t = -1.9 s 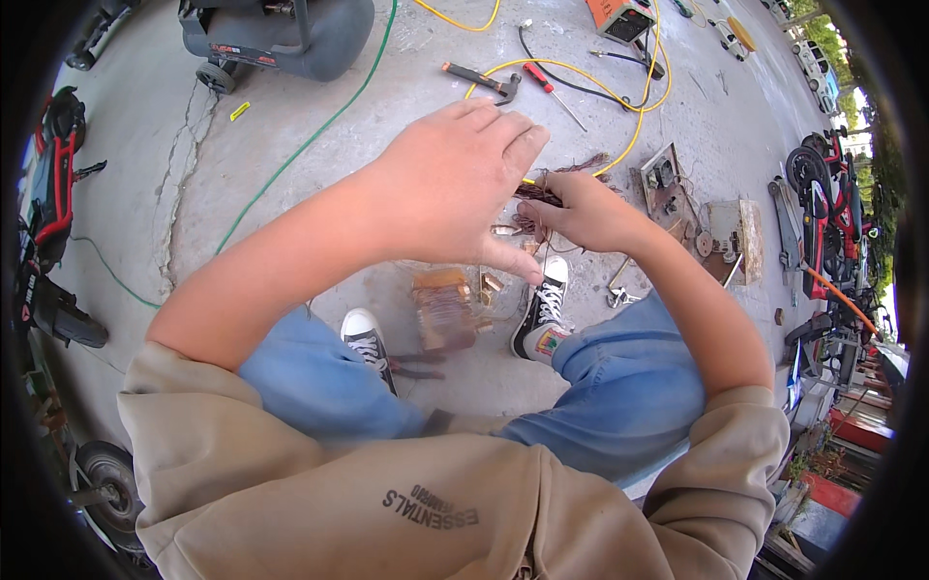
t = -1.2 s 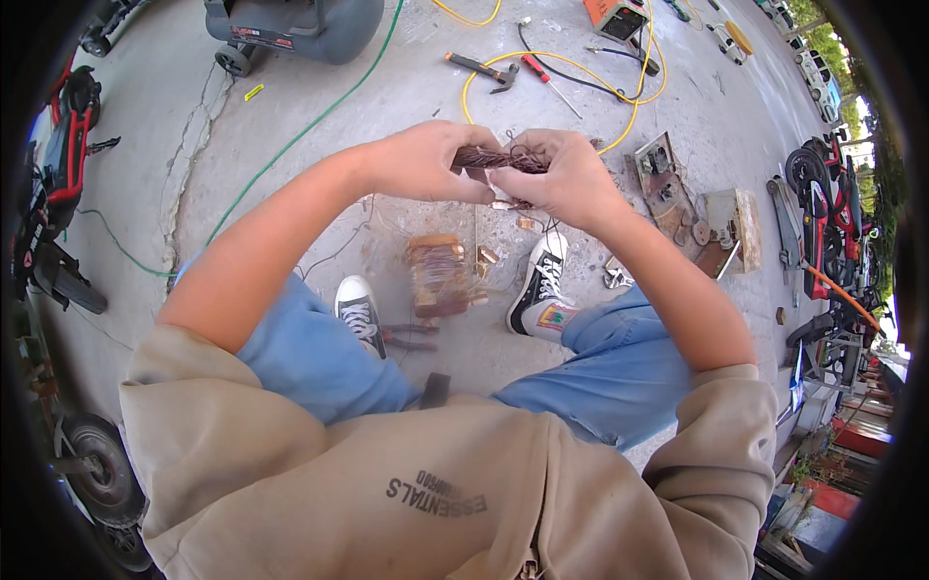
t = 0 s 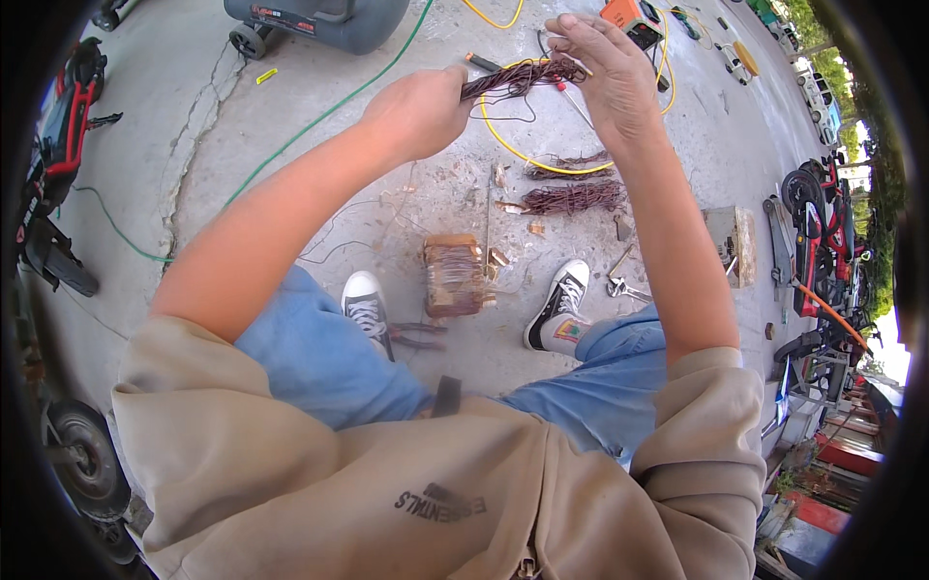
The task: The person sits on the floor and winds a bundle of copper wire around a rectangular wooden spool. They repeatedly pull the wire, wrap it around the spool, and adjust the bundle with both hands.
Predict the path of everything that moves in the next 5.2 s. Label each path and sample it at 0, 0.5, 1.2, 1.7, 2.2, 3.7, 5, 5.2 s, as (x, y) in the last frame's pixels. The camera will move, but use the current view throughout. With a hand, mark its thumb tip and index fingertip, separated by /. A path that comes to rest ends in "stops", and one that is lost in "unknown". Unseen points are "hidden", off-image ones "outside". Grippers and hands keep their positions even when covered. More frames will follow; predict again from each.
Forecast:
bundle of dark copper wire: (505, 80) (502, 83) (430, 67) (550, 118) (561, 180) (470, 204) (386, 253) (404, 260)
rectangular spool wound with copper wire: (454, 274) (454, 274) (454, 274) (454, 274) (454, 274) (454, 274) (449, 250) (451, 249)
left hand: (469, 103)/(453, 104) (448, 48)/(436, 50) outside (516, 65)/(494, 3) (540, 218)/(518, 220) (451, 218)/(428, 201) (379, 266)/(352, 275) (402, 267)/(379, 268)
right hand: (554, 30)/(560, 22) (525, 126)/(552, 130) (400, 89)/(424, 107) (584, 122)/(621, 126) (596, 190)/(617, 166) (481, 222)/(492, 205) (449, 217)/(466, 245) (451, 214)/(469, 243)

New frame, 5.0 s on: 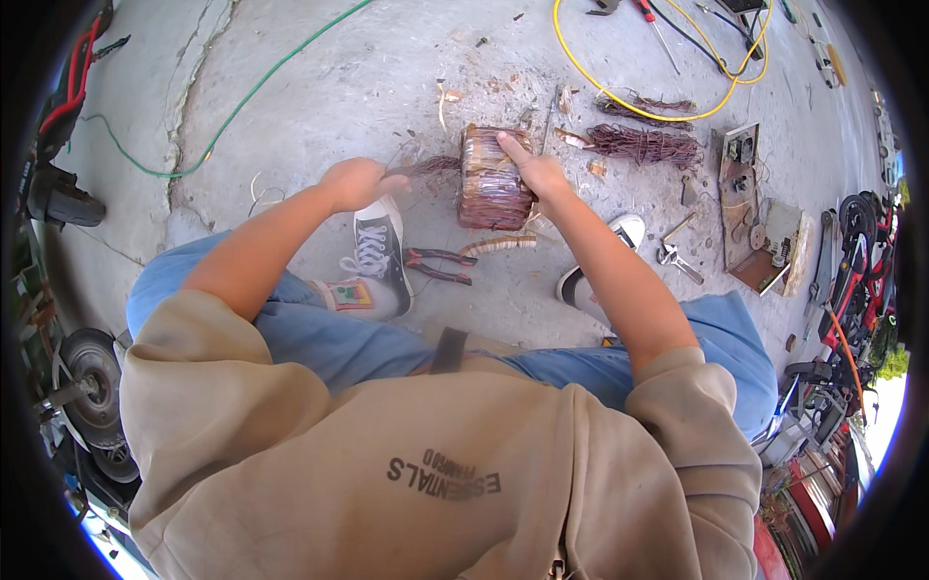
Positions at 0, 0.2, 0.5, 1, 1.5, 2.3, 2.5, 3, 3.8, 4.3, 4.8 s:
bundle of dark copper wire: (418, 170) (439, 180) (485, 185) (512, 177) (534, 171) (605, 86) (542, 47) (480, 41) (413, 57) (434, 123) (396, 112)
rectangular spool wound with copper wire: (495, 178) (496, 177) (491, 173) (483, 172) (481, 172) (489, 184) (488, 187) (478, 191) (475, 193) (480, 189) (485, 184)
left hand: (407, 185)/(375, 191) (435, 188)/(409, 185) (441, 187)/(427, 181) (446, 174)/(442, 162) (457, 172)/(463, 170) (498, 163)/(470, 133) (494, 182)/(471, 144) (470, 152)/(465, 152) (433, 81)/(437, 80) (439, 132)/(426, 150) (410, 110)/(412, 130)
right hand: (500, 138)/(514, 171) (503, 135)/(519, 169) (536, 170)/(521, 171) (511, 175)/(508, 178) (571, 158)/(563, 171) (603, 34)/(594, 63) outside/(536, 25) outside/(470, 19) (409, 54)/(446, 41) (510, 155)/(524, 175) (511, 144)/(537, 168)

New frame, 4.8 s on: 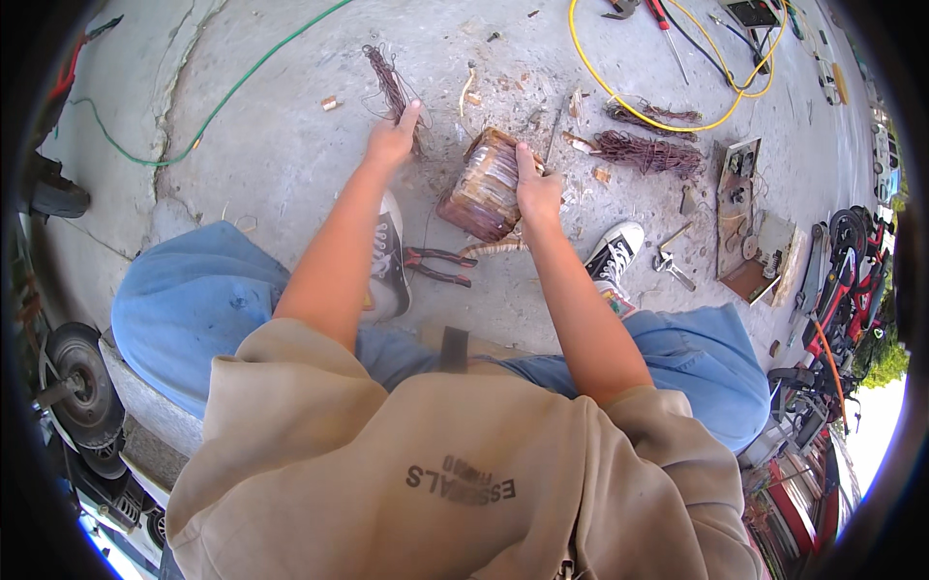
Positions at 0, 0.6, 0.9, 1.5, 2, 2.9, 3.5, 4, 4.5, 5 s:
bundle of dark copper wire: (398, 104) (431, 129) (438, 137) (446, 143) (641, 231) (546, 145) (523, 122) (585, 56) outside (375, 92)
left hand: (413, 104)/(414, 124) (461, 144)/(459, 145) (459, 155)/(459, 155) (458, 168)/(462, 163) (465, 174)/(440, 146) (554, 148)/(546, 134) (502, 199)/(496, 126) (501, 214)/(484, 128) (430, 59)/(428, 56) (443, 113)/(438, 109)
right hand: (518, 146)/(541, 170) (547, 159)/(529, 166) (504, 190)/(500, 183) (485, 195)/(483, 190) (669, 242)/(668, 233) (539, 158)/(534, 155) (509, 167)/(509, 180) (554, 83)/(561, 124) (416, 57)/(424, 69) (477, 123)/(476, 106)

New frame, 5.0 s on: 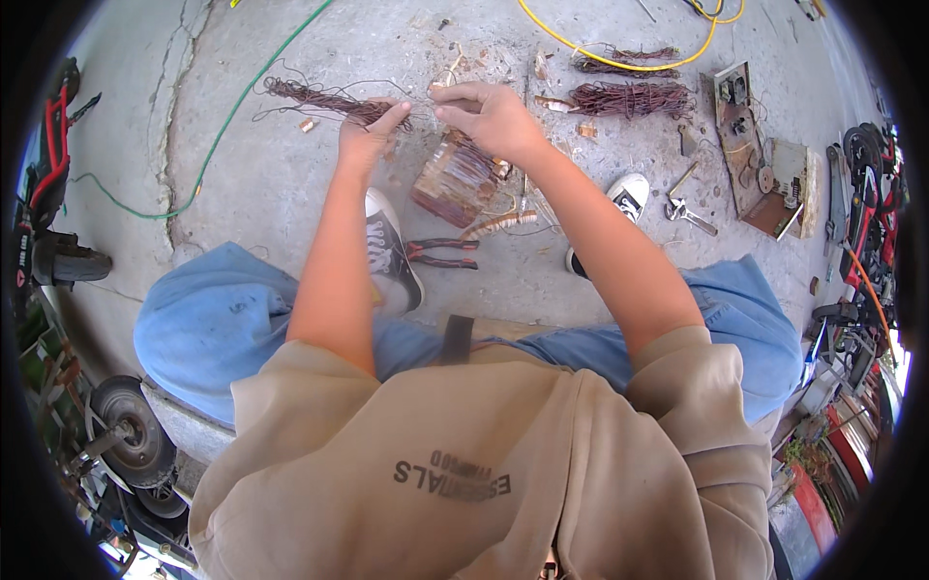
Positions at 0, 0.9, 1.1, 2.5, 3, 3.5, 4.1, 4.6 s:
bundle of dark copper wire: (340, 104) (380, 128) (393, 121) (401, 139) (600, 207) (674, 133) (427, 59) outside
left hand: (407, 107)/(403, 106) (428, 154)/(424, 151) (433, 157)/(432, 152) (413, 145)/(414, 147) (425, 141)/(426, 143) (584, 95)/(564, 91) (348, 92)/outside (420, 8)/(384, 22)
right hand: (435, 108)/(434, 92) (485, 194)/(480, 187) (470, 188)/(466, 173) (471, 183)/(477, 176) (636, 223)/(642, 222) (748, 190)/(742, 195) (480, 79)/(486, 96) (451, 118)/(454, 102)

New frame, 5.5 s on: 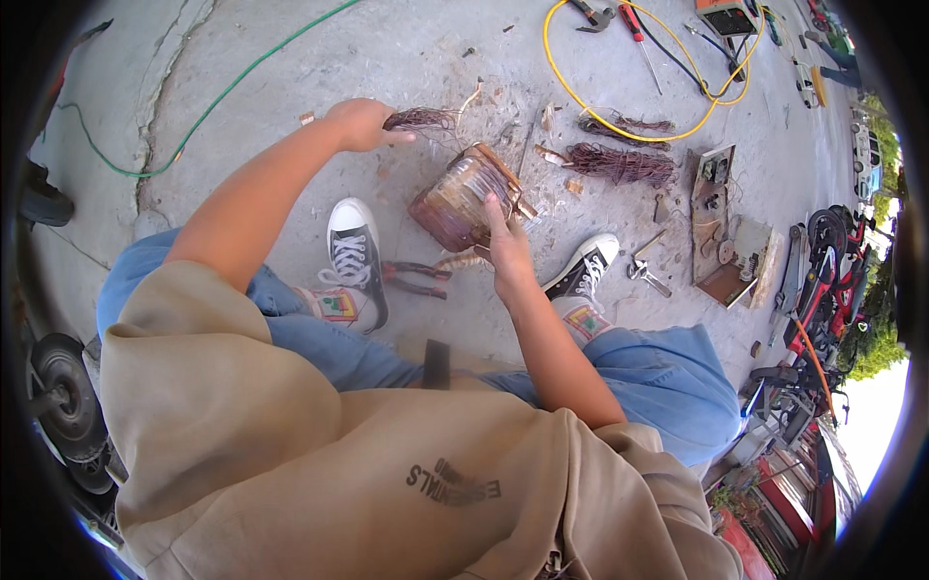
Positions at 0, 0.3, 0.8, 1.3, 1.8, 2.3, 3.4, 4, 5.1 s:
bundle of dark copper wire: (395, 122) (371, 144) (400, 152) (450, 155) (476, 184) (568, 186) (466, 92) (367, 185) (444, 169)
rectangular spool wound with copper wire: (464, 199) (467, 194) (480, 179) (482, 181) (475, 183) (476, 176) (448, 231) (461, 205) (479, 181)
left hand: (413, 137)/(382, 132) (397, 156)/(358, 158) (419, 160)/(384, 160) (452, 170)/(449, 169) (451, 173)/(450, 173) (456, 141)/(452, 136) (443, 113)/(435, 87) (363, 204)/(356, 183) (435, 173)/(440, 164)
right hand: (489, 199)/(494, 209) (493, 181)/(492, 185) (523, 157)/(504, 170) (512, 195)/(504, 192) (501, 197)/(496, 196) (599, 180)/(604, 176) (517, 105)/(533, 92) (503, 176)/(493, 191) (488, 187)/(490, 179)

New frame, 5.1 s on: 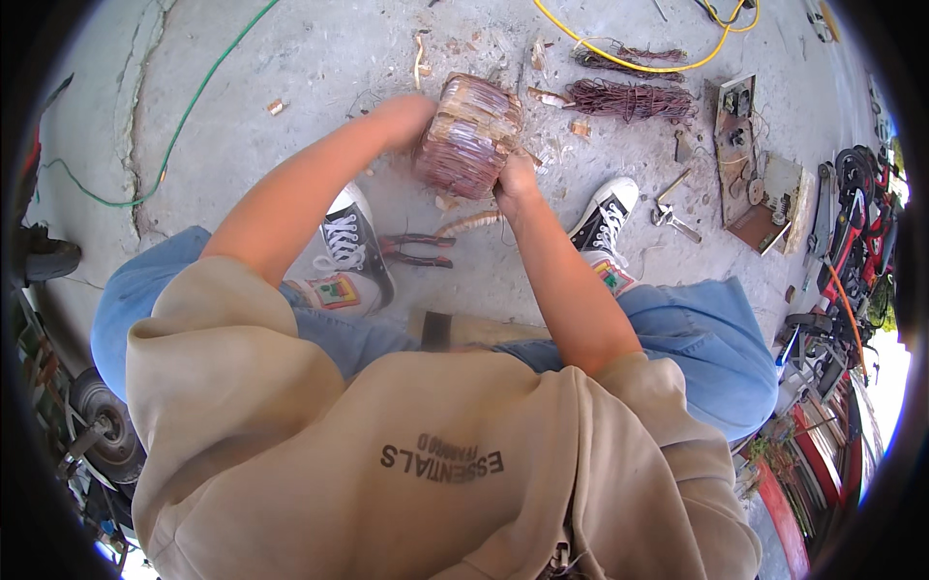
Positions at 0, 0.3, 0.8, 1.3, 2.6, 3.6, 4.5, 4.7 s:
bundle of dark copper wire: (433, 128) (481, 124) (628, 137) (682, 9) (384, 56) (375, 94) (357, 118) (372, 149)
rectangular spool wound with copper wire: (469, 136) (476, 129) (471, 153) (471, 153) (460, 169) stops
left hand: (423, 133)/(427, 123) (432, 124)/(439, 113) (433, 76)/(428, 66) (653, 86)/(618, 31) (396, 52)/(405, 82) (413, 105)/(412, 103) (408, 128)/(406, 119) (419, 152)/(417, 144)
right hand: (484, 140)/(485, 131) (517, 130)/(514, 130) (673, 131)/(661, 140) outside (489, 134)/(500, 151) (480, 150)/(486, 174) (474, 172)/(472, 167) (470, 176)/(469, 166)

